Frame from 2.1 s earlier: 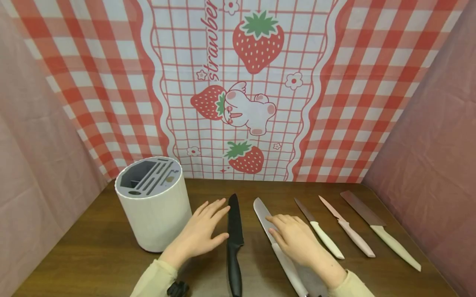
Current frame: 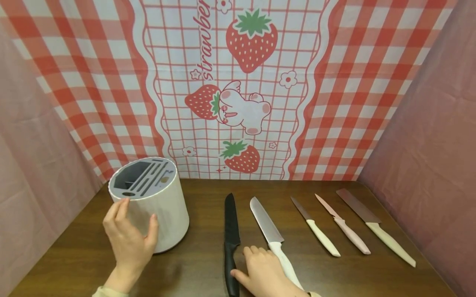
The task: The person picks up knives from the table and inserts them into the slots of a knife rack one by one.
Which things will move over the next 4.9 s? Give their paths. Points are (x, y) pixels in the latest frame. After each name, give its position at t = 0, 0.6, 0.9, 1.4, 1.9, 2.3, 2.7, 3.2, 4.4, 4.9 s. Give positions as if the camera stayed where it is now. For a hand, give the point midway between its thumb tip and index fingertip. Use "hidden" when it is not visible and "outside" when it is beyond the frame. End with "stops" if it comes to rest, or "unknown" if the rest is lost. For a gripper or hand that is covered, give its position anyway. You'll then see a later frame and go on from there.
black knife: (232, 243) (232, 243) (232, 243) (234, 241) (237, 240) (240, 238) (242, 233) (246, 224) (242, 205) (242, 198)
right hand: (243, 262) (244, 266) (238, 273) (241, 279) (250, 278) (254, 274) (259, 265) (267, 250) (262, 216) (259, 201)

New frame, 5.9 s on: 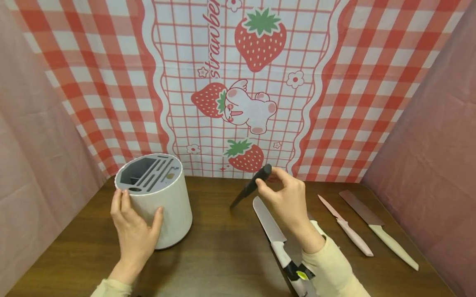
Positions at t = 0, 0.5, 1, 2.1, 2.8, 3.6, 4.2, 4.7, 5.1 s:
black knife: (248, 190) (250, 191) (251, 196) (254, 209) (248, 210) (243, 213) (242, 215) stops
left hand: (150, 199) (150, 199) (149, 198) (181, 192) (226, 193) (248, 186) (249, 186) (248, 185) (245, 184)
right hand: (263, 177) (264, 171) (263, 168) (260, 173) (254, 173) (249, 173) stops

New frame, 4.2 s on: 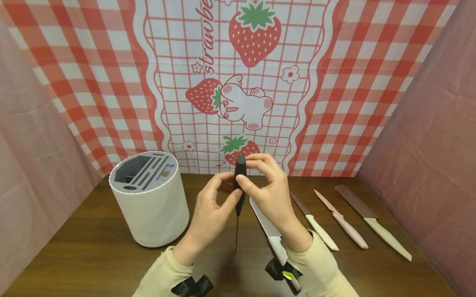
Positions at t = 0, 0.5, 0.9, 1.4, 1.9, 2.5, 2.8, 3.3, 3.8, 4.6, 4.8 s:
black knife: (239, 211) (237, 211) (236, 210) (233, 210) (227, 208) (228, 208) (223, 202) (211, 190) (198, 186) (182, 174) (174, 170)
left hand: (245, 183) (244, 182) (241, 180) (237, 178) (230, 176) (230, 178) (223, 176) (207, 171) (189, 165) (166, 154) (156, 151)
right hand: (243, 171) (244, 171) (246, 171) (257, 177) (274, 188) (283, 201) (283, 208) (283, 222) (280, 237) (283, 257) (285, 260)

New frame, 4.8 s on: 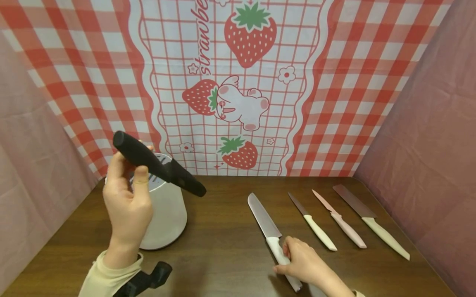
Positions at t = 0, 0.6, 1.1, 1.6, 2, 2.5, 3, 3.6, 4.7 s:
black knife: (169, 171) (145, 160) (116, 152) (93, 152) (89, 154) (91, 155) (92, 157) (115, 151) (136, 154)
large white-handled knife: (272, 237) (272, 237) (272, 237) (272, 237) (272, 237) (272, 237) (273, 237) (275, 236) (279, 230)
left hand: (151, 152) (116, 144) (75, 142) (53, 143) (49, 144) (50, 147) (46, 149) (93, 129) (124, 127)
right hand: (283, 261) (288, 268) (289, 271) (290, 272) (290, 272) (290, 272) (290, 271) (294, 269) (304, 260)

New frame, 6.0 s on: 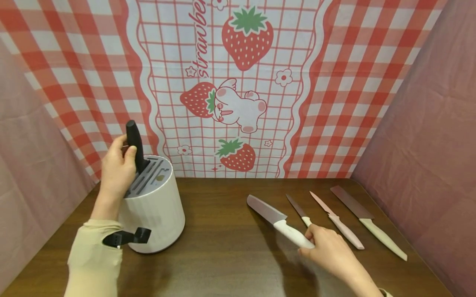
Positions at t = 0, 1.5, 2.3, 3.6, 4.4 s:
large white-handled knife: (279, 221) (278, 207) (272, 199) (261, 193) (254, 204)
left hand: (138, 141) (141, 138) (139, 140) (182, 162) (205, 170)
right hand: (305, 245) (303, 215) (297, 199) (271, 182) (262, 173)

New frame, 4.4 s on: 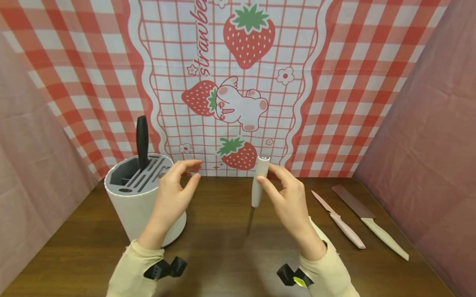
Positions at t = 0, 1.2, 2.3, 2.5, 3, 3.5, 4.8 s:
large white-handled knife: (255, 203) (245, 215) (243, 218) (241, 218) (234, 216) (220, 197) (175, 174)
left hand: (206, 168) (251, 190) (252, 190) (250, 189) (241, 187) (219, 175) (160, 152)
right hand: (263, 172) (252, 175) (268, 178) (276, 180) (300, 179) (312, 186) (314, 217)

